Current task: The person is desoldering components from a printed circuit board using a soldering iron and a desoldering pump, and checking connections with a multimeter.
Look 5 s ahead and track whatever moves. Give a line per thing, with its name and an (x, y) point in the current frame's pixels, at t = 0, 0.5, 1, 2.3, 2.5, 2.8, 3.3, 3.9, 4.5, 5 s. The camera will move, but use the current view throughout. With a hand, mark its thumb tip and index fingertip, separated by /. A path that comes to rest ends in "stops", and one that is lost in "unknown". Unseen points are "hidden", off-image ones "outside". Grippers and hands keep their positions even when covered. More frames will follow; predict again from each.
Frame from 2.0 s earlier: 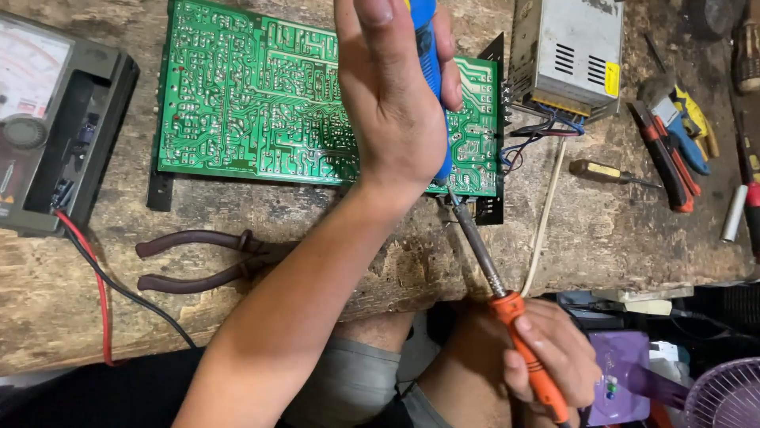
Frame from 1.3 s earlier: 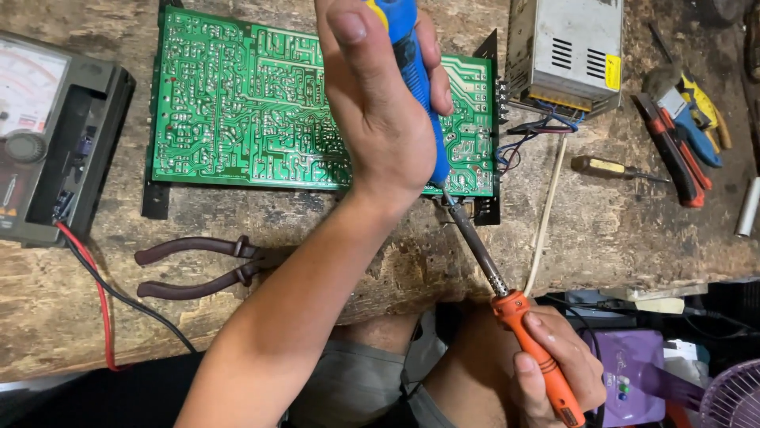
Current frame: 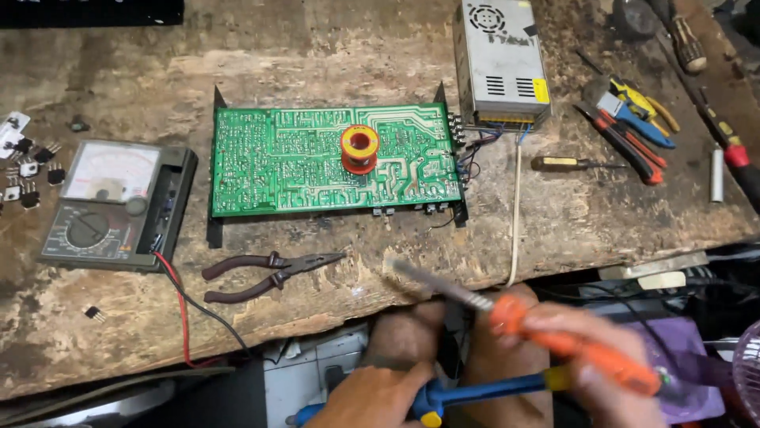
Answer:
orange-handled soldering iron: (511, 315) (575, 286) (466, 297) (466, 289) (476, 282) (469, 291) (469, 291) (469, 290) (469, 291) (479, 321)
blue desoldering pump: (437, 397) (413, 327) (362, 100) (373, 110) (373, 108) (371, 106) (391, 109) (398, 112) (409, 122) (285, 108)
left hand: outside/(432, 385) (419, 397)/(421, 315) (316, 65)/(355, 68) (339, 86)/(366, 80) (335, 82)/(364, 78) (333, 83)/(362, 80) (359, 69)/(379, 76) (372, 69)/(398, 84) (381, 74)/(402, 94) (228, 123)/(287, 44)
right hand: (580, 372)/(533, 329) (608, 360)/(608, 310) (476, 337)/(482, 309) (469, 339)/(480, 301) (490, 327)/(491, 291) (471, 334)/(477, 302) (470, 333)/(474, 301) (471, 333)/(476, 301) (471, 334)/(480, 300) (472, 369)/(479, 336)

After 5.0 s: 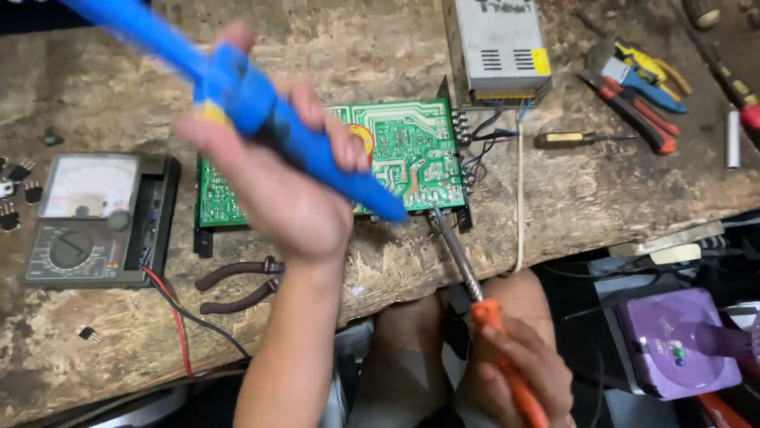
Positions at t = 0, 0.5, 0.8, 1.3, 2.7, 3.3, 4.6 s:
orange-handled soldering iron: (487, 315) (631, 282) (470, 383) (557, 250) (471, 235) (466, 236) (483, 243)
blue desoldering pump: (255, 109) (459, 392) (349, 423) (383, 306) (338, 40) (334, 42) (343, 46)
left hand: (188, 134)/(253, 35) (447, 408)/(458, 372) (462, 396)/(463, 377) (407, 356)/(402, 292) (298, 22)/outside (294, 32)/outside (299, 19)/outside
right hand: (483, 366)/(489, 331) (651, 304)/(583, 303) outside/(482, 410) (524, 306)/(550, 271) (492, 272)/(489, 244) (477, 271)/(472, 250) (505, 282)/(496, 256)

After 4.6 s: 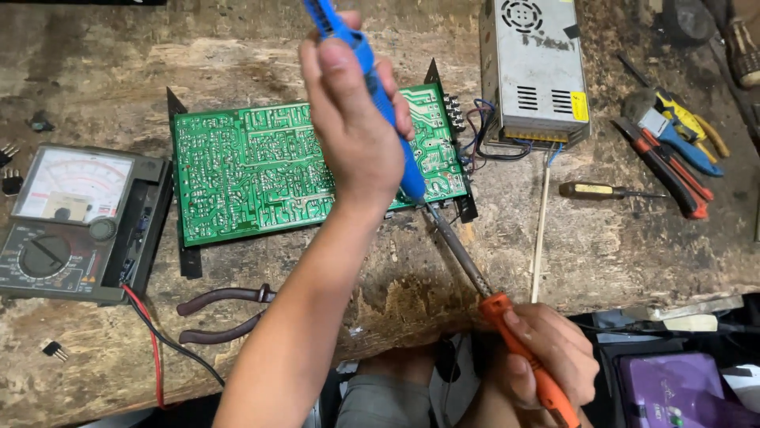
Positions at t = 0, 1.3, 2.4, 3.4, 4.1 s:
orange-handled soldering iron: (496, 309) outside (487, 252) (528, 265) (565, 274)
blue desoldering pump: (370, 77) (719, 156) (641, 158) stops
dark-handled needle-nose pliers: (240, 309) (240, 309) (356, 323) (380, 285) (388, 284)
right hand: (518, 360)/(509, 325) (711, 265)/outside (469, 300)/(481, 279) (495, 304)/(512, 291) (600, 333)/(571, 278)

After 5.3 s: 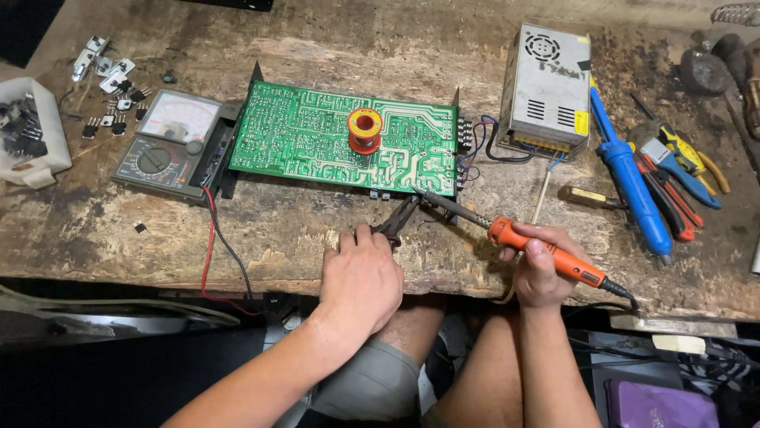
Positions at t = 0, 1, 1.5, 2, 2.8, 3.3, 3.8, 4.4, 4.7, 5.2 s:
orange-handled soldering iron: (503, 232) (476, 263) (478, 263) (466, 269) (463, 271) (475, 269) (471, 268) (469, 266) (455, 273) (462, 270)
dark-handled needle-nose pliers: (392, 227) (393, 224) (392, 223) (391, 223) (384, 225) (380, 224) (384, 220) (380, 216) stops
left hand: (391, 267)/(376, 253) (389, 262)/(373, 251) (384, 255)/(370, 249) (381, 256)/(370, 251) (373, 254)/(350, 253) (369, 261)/(357, 244) (371, 253)/(362, 228) (373, 237)/(355, 224) (379, 239)/(360, 229) (367, 235)/(348, 221)
right hand: (531, 248)/(518, 229) (477, 291)/(474, 278) (486, 292)/(484, 275) (469, 299)/(468, 281) (463, 301)/(464, 283) (481, 300)/(479, 278) (480, 297)/(477, 277) (476, 296)/(476, 279) (455, 301)/(453, 282) (464, 300)/(465, 285)

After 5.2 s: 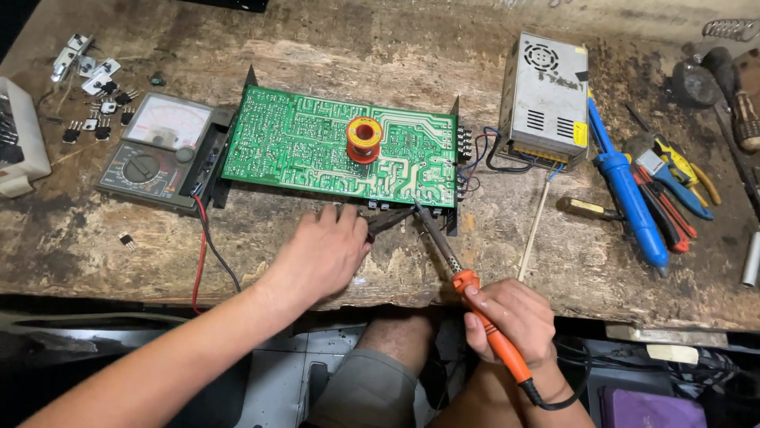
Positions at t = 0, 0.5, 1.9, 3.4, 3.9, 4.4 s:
orange-handled soldering iron: (467, 283) (463, 285) (466, 282) (595, 243) (669, 198) (527, 327)
blue desoldering pump: (616, 175) (616, 175) (616, 175) (616, 175) (623, 164) (392, 292)
dark-handled needle-nose pliers: (378, 224) (378, 227) (354, 256) (217, 293) (364, 265) (360, 248)
small metal-tab transistor: hidden hidden (395, 238) (250, 233) (255, 238) (255, 238)
left hand: (367, 244)/(347, 229) (380, 247)/(364, 224) (356, 269)/(333, 272) (214, 310)/(211, 321) (352, 287)/(340, 271) (432, 300)/(442, 293)
right hand: (470, 314)/(470, 298) (465, 316)/(463, 292) (470, 313)/(470, 295) (568, 267)/(582, 250) (635, 218)/(653, 193) (464, 358)/(514, 348)

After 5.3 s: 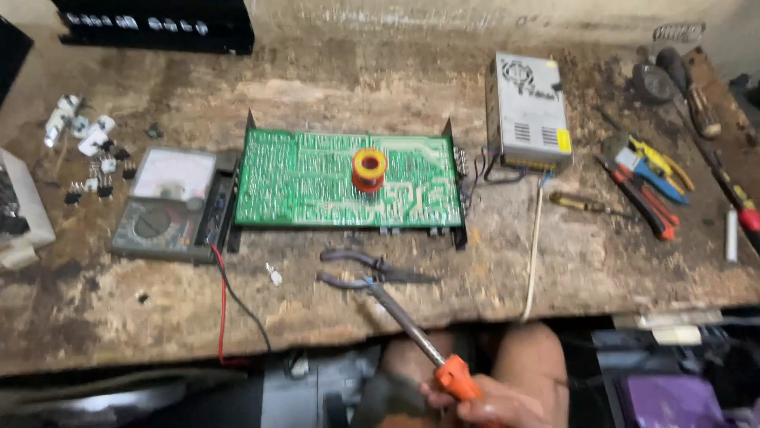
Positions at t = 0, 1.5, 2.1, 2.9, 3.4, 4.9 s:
orange-handled soldering iron: (455, 376) (478, 294) (481, 296) (488, 303) (495, 297) (546, 279)
blue desoldering pump: hidden (361, 128) (369, 128) (380, 124) (336, 119) (379, 127)
left hand: (453, 384)/(459, 381) (325, 124)/(367, 96) (337, 127)/(374, 98) (357, 113)/(397, 109) (296, 109)/(351, 90) (328, 121)/(396, 105)
right hand: (491, 401)/(457, 383) (499, 329)/(492, 307) (503, 332)/(496, 310) (517, 338)/(499, 309) (520, 336)/(507, 309) (537, 340)/(546, 302)

